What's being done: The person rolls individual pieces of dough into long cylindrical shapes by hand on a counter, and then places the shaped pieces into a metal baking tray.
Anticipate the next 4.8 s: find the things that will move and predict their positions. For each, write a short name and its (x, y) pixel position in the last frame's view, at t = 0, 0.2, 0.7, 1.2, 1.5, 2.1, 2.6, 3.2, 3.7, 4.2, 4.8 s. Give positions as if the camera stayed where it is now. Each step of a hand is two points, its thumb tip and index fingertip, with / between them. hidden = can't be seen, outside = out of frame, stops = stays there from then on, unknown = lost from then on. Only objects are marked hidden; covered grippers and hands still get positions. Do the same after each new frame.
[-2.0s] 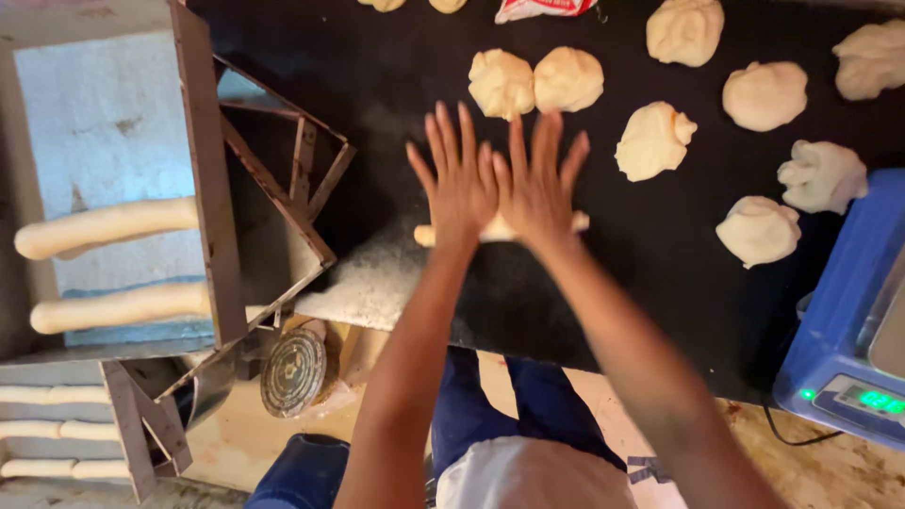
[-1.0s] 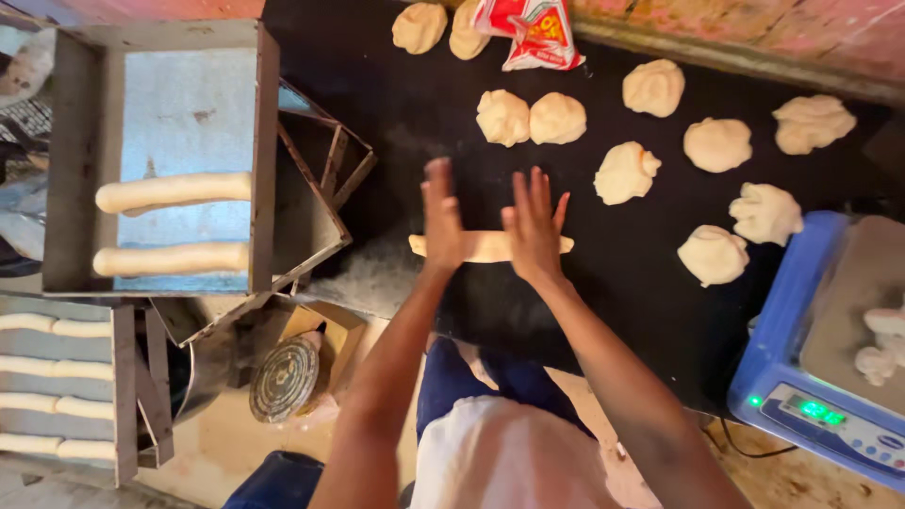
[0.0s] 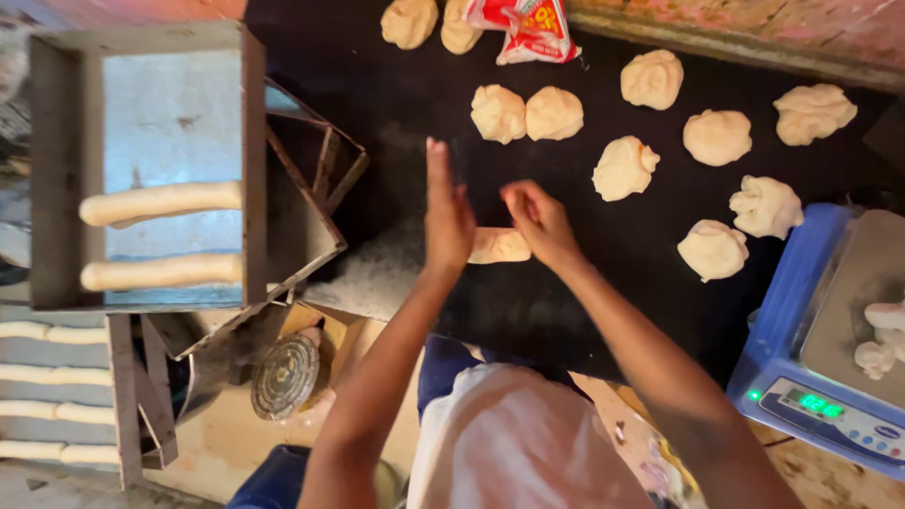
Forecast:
dough piece rolled into a log: (493, 245) (500, 240) (477, 238) (471, 253) (493, 246) (488, 245) (481, 253) (487, 253) (492, 233) (481, 226) (477, 234)
left hand: (465, 190)/(454, 145) (504, 196)/(501, 144) (406, 183)/(375, 161) (403, 262)/(381, 232) (480, 199)/(489, 152) (505, 197)/(499, 174) (471, 302)/(476, 271) (500, 275)/(501, 231) (507, 237)/(517, 188) (475, 268)/(480, 241) (473, 275)/(478, 251)
right hand: (505, 202)/(502, 194) (484, 200)/(510, 155) (563, 158)/(587, 113) (473, 202)/(510, 149) (508, 161)/(519, 128) (502, 173)/(499, 151) (462, 325)/(489, 272) (478, 287)/(512, 229) (479, 245)/(531, 190) (497, 179)/(523, 142) (492, 154)/(493, 130)

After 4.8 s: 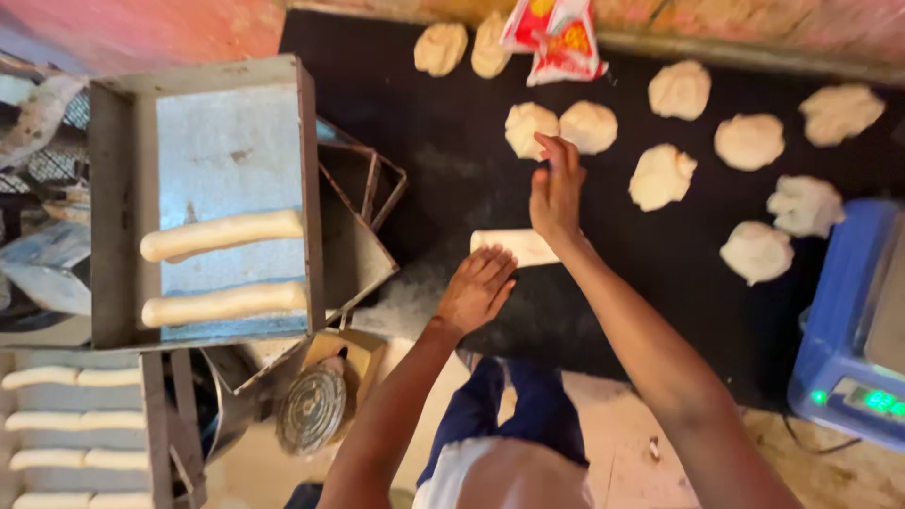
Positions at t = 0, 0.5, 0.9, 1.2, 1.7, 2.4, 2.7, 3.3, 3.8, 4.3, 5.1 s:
dough piece rolled into a log: (518, 247) (514, 245) (528, 261) (528, 220) (527, 223) (532, 217) (523, 240) (522, 239) (535, 295) (536, 220) (529, 222)
left hand: (513, 288)/(517, 264) (537, 219)/(522, 181) (542, 276)/(546, 231) (543, 205)/(546, 160) (538, 209)/(539, 168) (541, 220)/(550, 190) (520, 254)/(514, 218) (487, 244)/(456, 234) (508, 284)/(476, 256) (548, 186)/(540, 182) (555, 257)/(522, 166)
right hand: (533, 168)/(528, 144) (520, 230)/(541, 181) (509, 309)/(554, 245) (514, 225)/(556, 172) (512, 231)/(552, 173) (503, 244)/(518, 165) (506, 268)/(539, 202) (514, 247)/(524, 222) (565, 298)/(598, 262) (526, 188)/(551, 133) (517, 229)/(534, 173)

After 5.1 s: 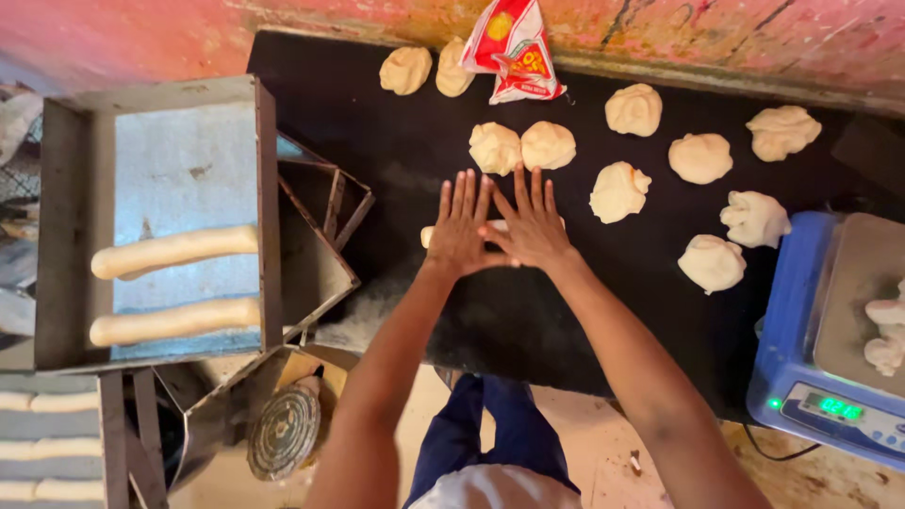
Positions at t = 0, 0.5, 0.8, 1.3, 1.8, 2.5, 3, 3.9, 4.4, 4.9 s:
dough piece rolled into a log: (493, 232) (492, 238) (494, 257) (487, 216) (484, 227) (480, 213) (483, 259) (206, 135) (183, 124) (183, 124)
pale dough piece: (495, 148) (495, 148) (495, 148) (495, 148) (495, 148) (495, 148) (495, 148) (495, 148) (495, 148) (519, 135)
left hand: (518, 265)/(485, 179) (515, 288)/(481, 212) (507, 323)/(479, 255) (492, 216)/(444, 154) (503, 249)/(454, 195) (492, 224)/(454, 171) (419, 269)/(395, 245) (117, 124)/(21, 84) outside (395, 323)/(398, 297)
right hand: (482, 239)/(497, 185) (479, 247)/(488, 200) (500, 302)/(497, 261) (476, 202)/(466, 168) (481, 227)/(476, 192) (487, 214)/(487, 177) (556, 272)/(564, 239) (295, 146)/(274, 117) (348, 127)/(349, 112) (511, 130)/(532, 116)

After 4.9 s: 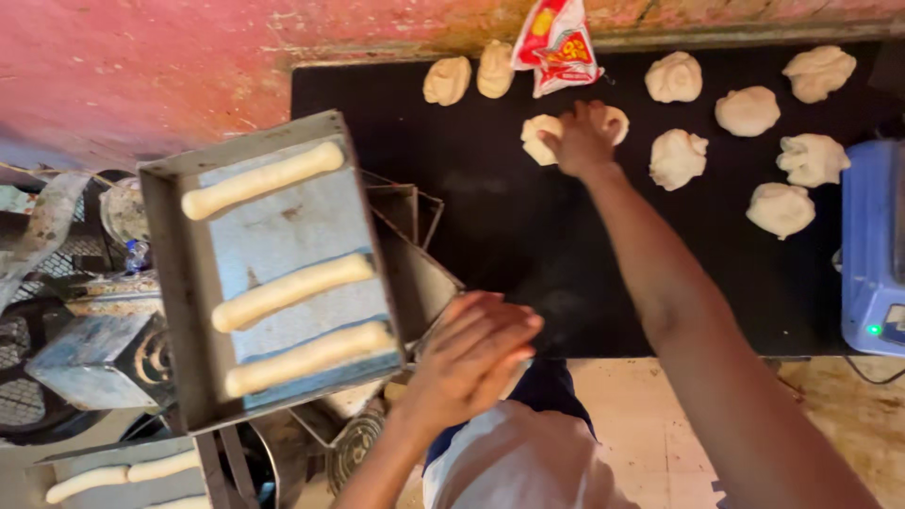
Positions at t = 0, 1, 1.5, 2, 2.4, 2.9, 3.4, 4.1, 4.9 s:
pale dough piece: (547, 139) (651, 207) (554, 219) (607, 135) (557, 238) (557, 252) (592, 252) (558, 266) (544, 281)
left hand: (527, 346)/(530, 320) (503, 291)/(488, 268) (507, 279)/(493, 256) (507, 284)/(491, 259) (506, 281)/(490, 255) (505, 286)/(490, 261) (495, 283)/(484, 259) (540, 215)/(523, 185) (582, 358)/(550, 281)
right hand: (542, 135)/(560, 119) (590, 221)/(599, 203) (537, 188)/(541, 183) (593, 196)/(605, 165) (549, 223)/(556, 197) (537, 261)/(559, 228) (553, 299)/(570, 264) (544, 195)/(554, 169) (564, 324)/(560, 279)

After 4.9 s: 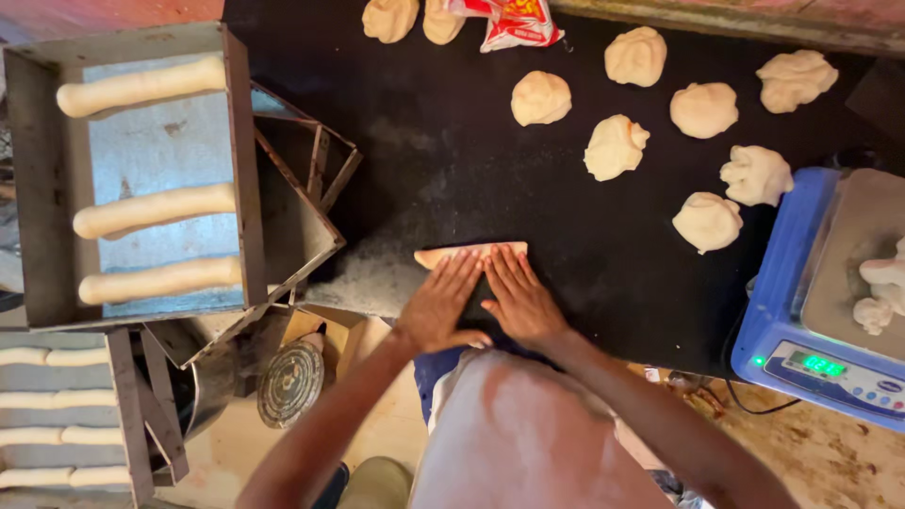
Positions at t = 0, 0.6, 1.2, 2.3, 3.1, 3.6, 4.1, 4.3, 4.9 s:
pale dough piece: (472, 257) (477, 243) (488, 258) (492, 239) (513, 244) (508, 233) (503, 236) (508, 245) (509, 226)
left hand: (489, 343)/(476, 259) (496, 291)/(480, 222) (506, 259)/(498, 222) (450, 228)/(449, 211) (480, 223)/(492, 165) (529, 195)/(530, 150) (416, 171)/(384, 135) (442, 189)/(423, 147) (530, 196)/(524, 150)
right hand: (483, 305)/(489, 259) (488, 244)/(487, 207) (485, 270)/(508, 217) (538, 242)/(542, 237) (526, 238)/(529, 228) (503, 194)/(540, 151) (503, 181)/(560, 136) (538, 149)/(583, 110) (526, 167)/(540, 133)

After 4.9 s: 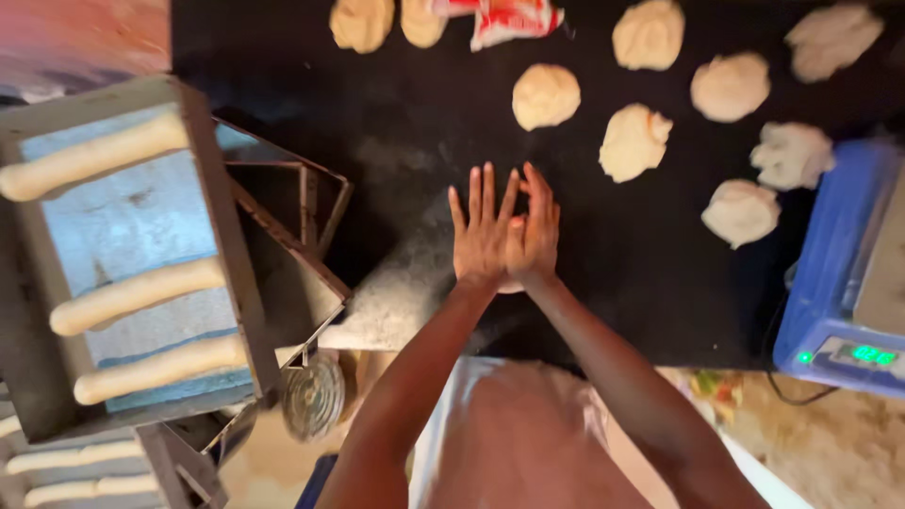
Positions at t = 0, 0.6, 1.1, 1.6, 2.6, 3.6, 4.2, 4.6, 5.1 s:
pale dough piece: (505, 269) (499, 280) (502, 290) (503, 290) (496, 291) (511, 261) (507, 250) (496, 272) (502, 245)
left hand: (524, 227)/(511, 175) (493, 308)/(495, 286) (492, 336)/(499, 299) (511, 310)/(525, 269) (498, 325)/(496, 285) (521, 265)/(530, 219) (514, 265)/(523, 223) (492, 308)/(502, 267) (518, 238)/(526, 219)
right hand: (517, 213)/(528, 164) (483, 339)/(511, 276) (496, 349)/(514, 305) (471, 350)/(528, 284) (509, 227)/(557, 165) (486, 312)/(543, 239) (478, 307)/(532, 234) (471, 351)/(516, 276) (477, 277)/(511, 178)

